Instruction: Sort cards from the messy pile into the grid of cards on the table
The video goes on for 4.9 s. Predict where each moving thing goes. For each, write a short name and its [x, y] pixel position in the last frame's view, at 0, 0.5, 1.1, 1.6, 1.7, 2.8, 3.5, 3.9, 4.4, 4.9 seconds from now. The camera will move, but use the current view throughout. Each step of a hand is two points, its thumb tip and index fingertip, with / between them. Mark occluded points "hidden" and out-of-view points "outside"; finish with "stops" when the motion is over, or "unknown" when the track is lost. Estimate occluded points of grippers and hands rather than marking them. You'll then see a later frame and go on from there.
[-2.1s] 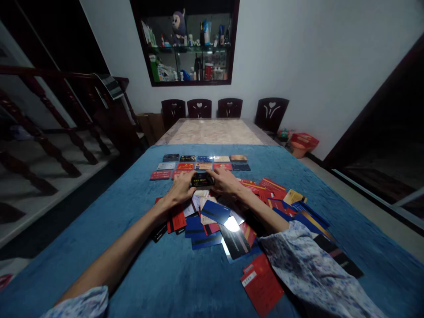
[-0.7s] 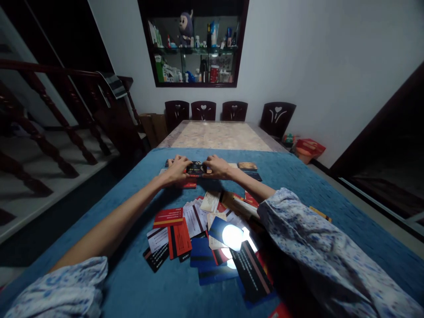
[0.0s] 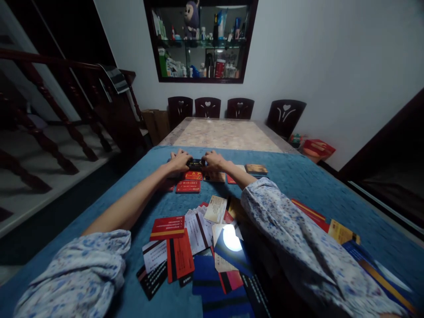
blue card: [233, 248] [233, 248] [233, 248] [233, 248] [233, 248] [233, 248] [232, 245] [243, 230] [244, 225] [246, 223]
left hand: [186, 168]/[192, 162] [186, 169]/[192, 164] [186, 169]/[193, 165] [185, 168]/[195, 160] [187, 167]/[196, 160] [213, 203]/[217, 198] [220, 234]/[230, 238] [230, 239]/[238, 235] [235, 235]/[236, 232] [237, 230]/[240, 228]
right hand: [202, 169]/[203, 163] [203, 169]/[203, 165] [203, 169]/[203, 165] [207, 168]/[206, 164] [208, 167]/[205, 163] [236, 197]/[232, 199] [241, 254]/[229, 236] [250, 232]/[239, 223] [256, 240]/[246, 219] [257, 231]/[248, 222]

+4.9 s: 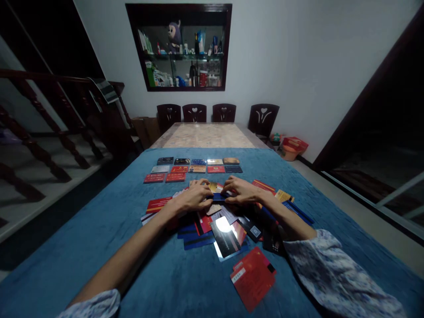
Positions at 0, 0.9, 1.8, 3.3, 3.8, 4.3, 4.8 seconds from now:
blue card: [218, 197] [218, 187] [217, 183] [213, 180] [206, 170] [200, 161] [198, 160]
left hand: [211, 202]/[214, 202] [208, 187]/[213, 185] [206, 189]/[215, 178] [203, 188]/[210, 177] [197, 175]/[203, 169] [192, 167]/[197, 163] [191, 164]/[195, 162]
right hand: [225, 202]/[221, 197] [225, 184]/[220, 182] [227, 185]/[219, 176] [220, 188]/[218, 176] [214, 176]/[212, 169] [207, 167]/[206, 161] [205, 164]/[202, 159]

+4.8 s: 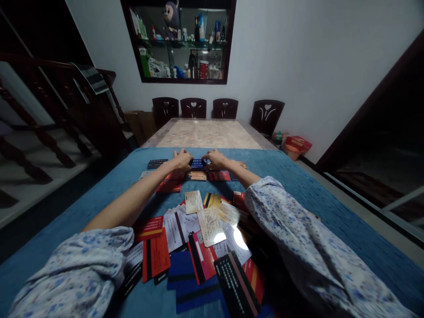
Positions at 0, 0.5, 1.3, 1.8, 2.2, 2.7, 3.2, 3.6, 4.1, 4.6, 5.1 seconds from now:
pale gold card: [211, 226] [211, 226] [211, 226] [211, 226] [211, 226] [211, 226] [211, 226] [211, 226] [217, 217] [218, 212] [217, 210]
left hand: [188, 168]/[193, 166] [187, 169]/[192, 168] [187, 170]/[190, 170] [186, 168]/[193, 167] [189, 168]/[190, 171] [183, 180]/[188, 183] [189, 194]/[193, 197] [208, 220]/[213, 219] [205, 219]/[217, 213] [210, 213]/[216, 211] [206, 215]/[212, 212]
right hand: [205, 169]/[202, 162] [205, 170]/[202, 165] [206, 170]/[202, 166] [206, 170]/[203, 166] [206, 168]/[202, 163] [207, 173]/[200, 173] [208, 191]/[200, 191] [217, 199]/[210, 199] [223, 205]/[217, 203] [222, 219]/[219, 206] [225, 221]/[221, 209]

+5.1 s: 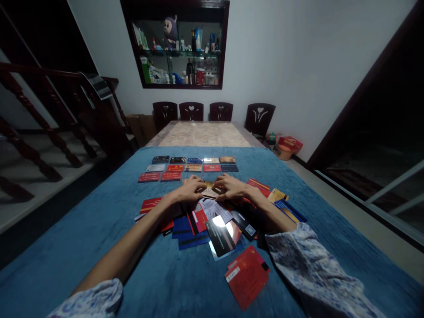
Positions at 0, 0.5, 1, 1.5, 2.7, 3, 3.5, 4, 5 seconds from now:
pale gold card: [209, 192] [209, 192] [208, 184] [207, 181] [207, 179] [208, 179] [210, 176] [212, 168] [211, 159]
left hand: [201, 196]/[206, 194] [200, 193]/[205, 191] [196, 184]/[205, 182] [196, 185]/[205, 177] [199, 185]/[202, 171] [200, 187]/[203, 173] [201, 182]/[207, 173] [203, 174]/[206, 168] [204, 162]/[207, 162]
right hand: [216, 200]/[213, 192] [219, 193]/[215, 191] [219, 183]/[212, 181] [220, 185]/[210, 177] [216, 184]/[210, 172] [216, 186]/[211, 174] [218, 184]/[214, 172] [220, 175]/[217, 169] [217, 162]/[215, 160]

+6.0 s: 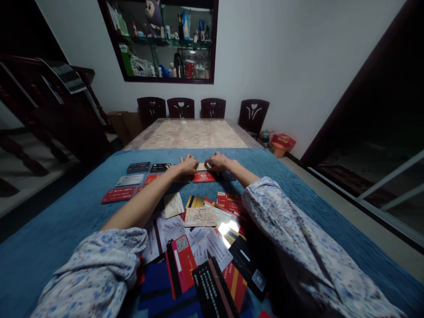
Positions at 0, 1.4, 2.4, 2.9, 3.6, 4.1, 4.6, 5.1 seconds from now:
red card: [227, 200] [227, 200] [227, 200] [235, 199] [232, 197] [232, 197] [228, 190] [228, 189]
left hand: [194, 171]/[196, 172] [198, 171]/[203, 171] [223, 197]/[225, 200] [223, 207]/[230, 212] [224, 201]/[227, 202] [226, 201]/[229, 203] [218, 192]/[226, 192] [221, 186]/[224, 189]
right hand: [211, 169]/[206, 168] [217, 168]/[211, 168] [244, 199]/[238, 197] [246, 201]/[240, 201] [240, 208]/[235, 200] [243, 205]/[237, 200] [241, 192]/[236, 194] [242, 194]/[237, 193]

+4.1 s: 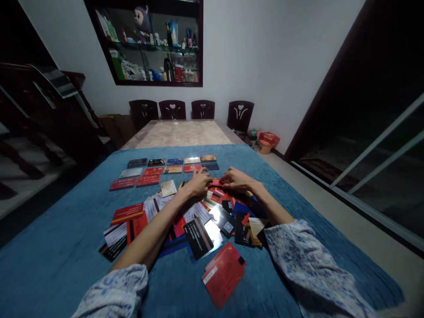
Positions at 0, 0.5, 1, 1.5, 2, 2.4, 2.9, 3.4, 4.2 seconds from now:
red card: [216, 183] [213, 178] [213, 177] [214, 176] [215, 174] [216, 173] [213, 174] stops
left hand: [210, 184]/[213, 187] [204, 178]/[211, 178] [206, 173]/[209, 176] [206, 174]/[209, 177] [205, 178]/[211, 179] [204, 174]/[211, 174] [209, 177]/[212, 176] [202, 179]/[208, 173] [204, 182]/[208, 171]
right hand: [223, 186]/[219, 184] [222, 177]/[219, 180] [223, 179]/[220, 179] [224, 177]/[219, 176] [222, 171]/[219, 170] [218, 170]/[215, 168] [214, 181]/[213, 175] [219, 179]/[215, 171] [220, 182]/[215, 169]

